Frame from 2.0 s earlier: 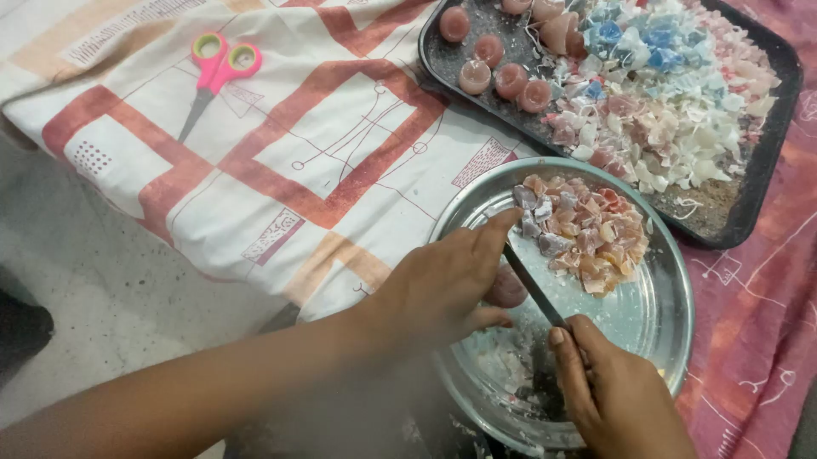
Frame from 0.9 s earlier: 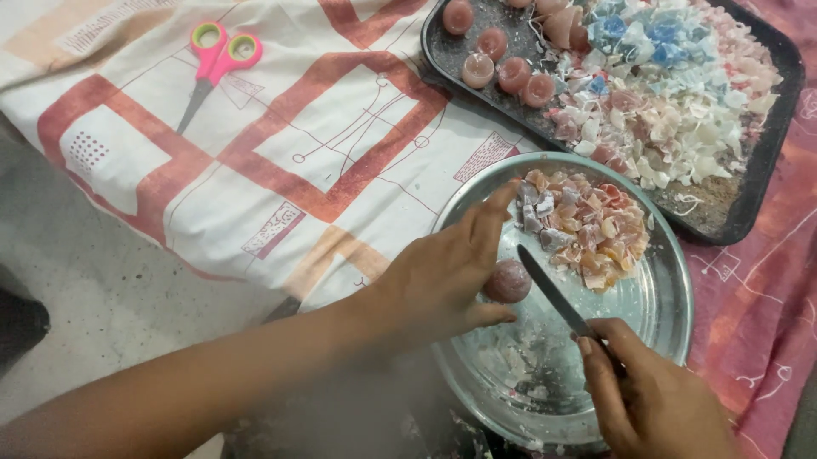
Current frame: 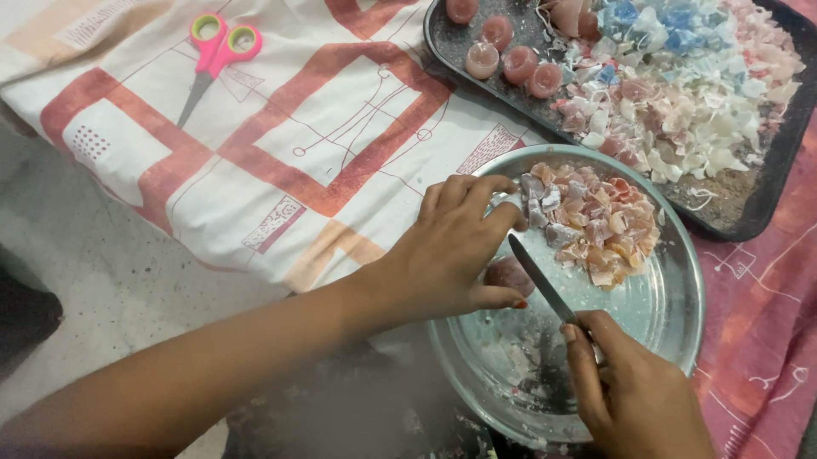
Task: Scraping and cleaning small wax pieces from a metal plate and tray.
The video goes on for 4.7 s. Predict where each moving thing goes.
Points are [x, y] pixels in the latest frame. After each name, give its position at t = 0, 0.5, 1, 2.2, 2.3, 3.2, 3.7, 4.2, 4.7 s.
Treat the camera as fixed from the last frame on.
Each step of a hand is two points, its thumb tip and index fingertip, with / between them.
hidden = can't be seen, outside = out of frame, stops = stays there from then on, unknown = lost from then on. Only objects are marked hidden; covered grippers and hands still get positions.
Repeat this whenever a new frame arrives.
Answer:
metal knife: [554, 298] [556, 303] [561, 301] [571, 290] [558, 289] [556, 272] [535, 263] [562, 237] [555, 280]
left hand: [517, 309]/[518, 221] [514, 308]/[512, 195] [513, 309]/[512, 191] [500, 254]/[488, 166] [469, 227]/[463, 157] [449, 196]/[466, 163] [447, 196]/[466, 158] stops
right hand: [570, 339]/[575, 324] [578, 341]/[569, 305] [573, 333]/[573, 305] [583, 326]/[594, 313] [574, 330]/[577, 318] [577, 318]/[579, 277] [578, 302]/[560, 267] [586, 283]/[582, 242] [588, 324]/[577, 285]

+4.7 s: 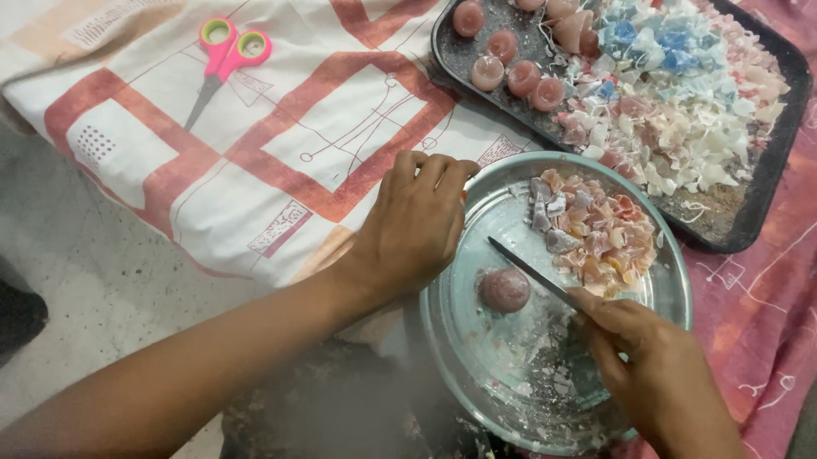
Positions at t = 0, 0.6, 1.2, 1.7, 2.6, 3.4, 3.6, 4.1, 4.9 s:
metal knife: [554, 288] [555, 287] [570, 294] [562, 294] [561, 277] [543, 301] [556, 297] [584, 296] [554, 278]
round dusky pink wax piece: [504, 289] [504, 289] [504, 289] [504, 289] [504, 289] [509, 284] [515, 281] [518, 255] [517, 257]
left hand: [459, 205]/[475, 165] [456, 206]/[474, 164] [457, 207]/[476, 165] [459, 204]/[475, 164] [457, 206]/[475, 165] [515, 316]/[493, 257] [518, 314]/[496, 257] [520, 283]/[498, 237] [511, 288]/[498, 230]
right hand: [586, 331]/[575, 294] [577, 326]/[574, 292] [589, 349]/[594, 296] [573, 335]/[577, 281] [575, 322]/[574, 274] [556, 342]/[571, 328] [564, 340]/[577, 327] [585, 338]/[603, 316] [564, 317]/[580, 302]

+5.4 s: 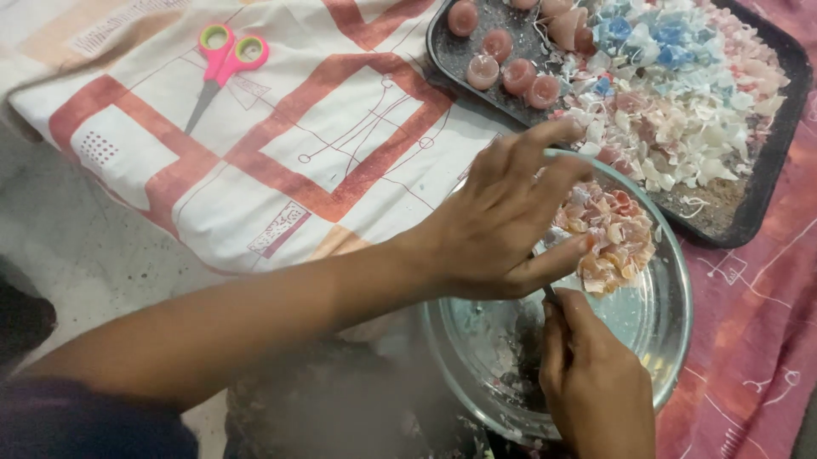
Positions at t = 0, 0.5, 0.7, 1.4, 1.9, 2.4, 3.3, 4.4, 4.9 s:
metal knife: [549, 292] [544, 273] [537, 269] [535, 273] [533, 272] [531, 265] [537, 274] stops
left hand: [583, 246]/[584, 171] [647, 225]/[646, 139] [635, 223]/[638, 139] [625, 224]/[635, 136] [622, 188]/[624, 122] [599, 197]/[599, 140] [605, 211]/[620, 147] [597, 211]/[611, 153] [598, 207]/[613, 153]
right hand: [547, 313]/[554, 298] [552, 315]/[555, 298] [541, 316]/[550, 289] [540, 319]/[547, 280] [540, 314]/[548, 301] [537, 289]/[557, 300] [544, 301]/[551, 286] [546, 303]/[555, 288] [543, 303]/[555, 300]

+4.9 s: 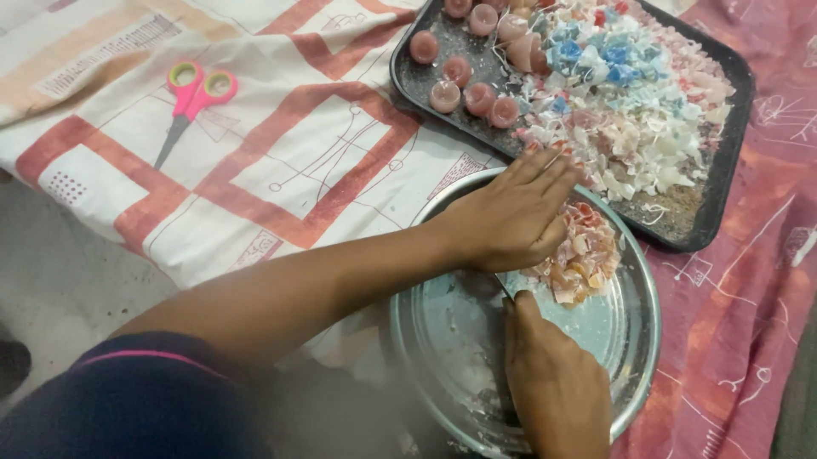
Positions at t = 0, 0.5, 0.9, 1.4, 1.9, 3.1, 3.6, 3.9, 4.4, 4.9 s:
metal knife: [503, 287] [494, 280] [498, 283] [496, 279] [518, 279] [604, 266] [585, 268] [559, 274] [559, 309] [517, 257]
round dusky pink wax piece: [479, 282] [479, 282] [478, 276] [479, 275] [484, 270] stops
left hand: [557, 223]/[568, 171] [525, 283]/[510, 220] [466, 308]/[484, 258] [470, 300]/[475, 263] [473, 302]/[486, 249] [490, 299]/[471, 234] [482, 291]/[478, 235] [489, 299]/[476, 232] stops
right hand: [511, 319]/[523, 315] [508, 326]/[516, 304] [507, 322]/[521, 314] [524, 329]/[523, 310] [525, 318]/[545, 319] [591, 296]/[587, 325] [575, 290]/[597, 310] [562, 320]/[572, 292] [589, 353]/[585, 313] [560, 252]/[572, 262]

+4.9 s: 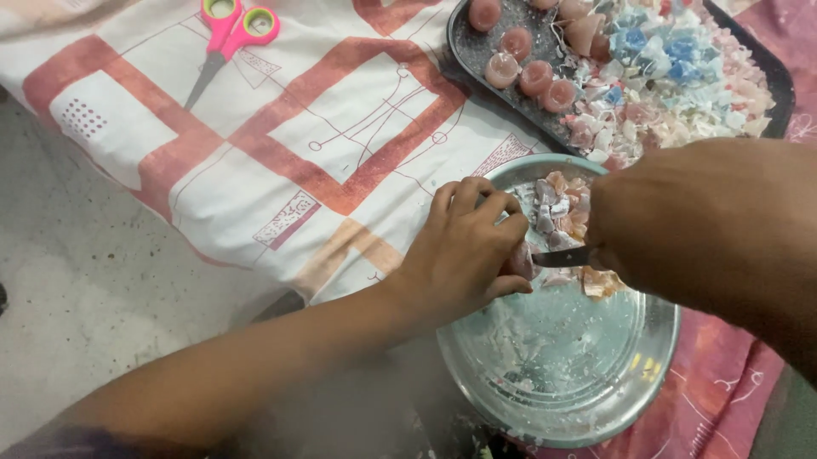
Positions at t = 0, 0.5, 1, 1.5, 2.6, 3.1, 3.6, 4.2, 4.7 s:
metal knife: [569, 258] [556, 247] [572, 287] [559, 301] [546, 308] [546, 301] [552, 310] [573, 323] [546, 302]
right hand: [621, 259]/[628, 270] [601, 222]/[620, 245] [605, 334]/[605, 329] [579, 348]/[576, 320] [542, 374]/[546, 329] [563, 343]/[552, 307] [558, 351]/[551, 308] [592, 375]/[593, 331] [546, 351]/[560, 300]

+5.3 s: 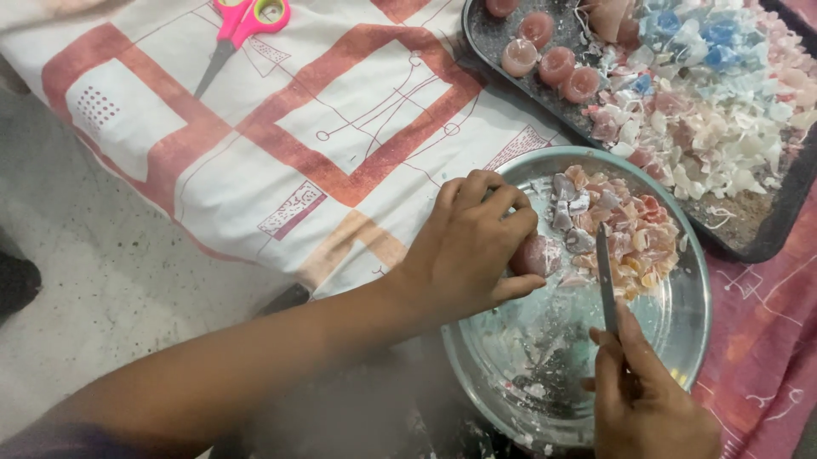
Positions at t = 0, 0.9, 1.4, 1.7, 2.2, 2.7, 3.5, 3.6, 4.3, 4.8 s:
metal knife: [609, 306] [552, 299] [541, 301] [540, 297] [563, 329] [551, 315] [536, 298] [537, 302] [536, 305] [542, 312]
round dusky pink wax piece: [535, 256] [525, 281] stops
right hand: [597, 347]/[608, 306] [556, 354]/[572, 305] [536, 342]/[557, 293] [536, 340]/[559, 291] [571, 383]/[586, 341] [546, 364]/[569, 322] [545, 371]/[546, 332] [550, 374]/[547, 329] [544, 375]/[550, 325] [559, 364]/[561, 333]

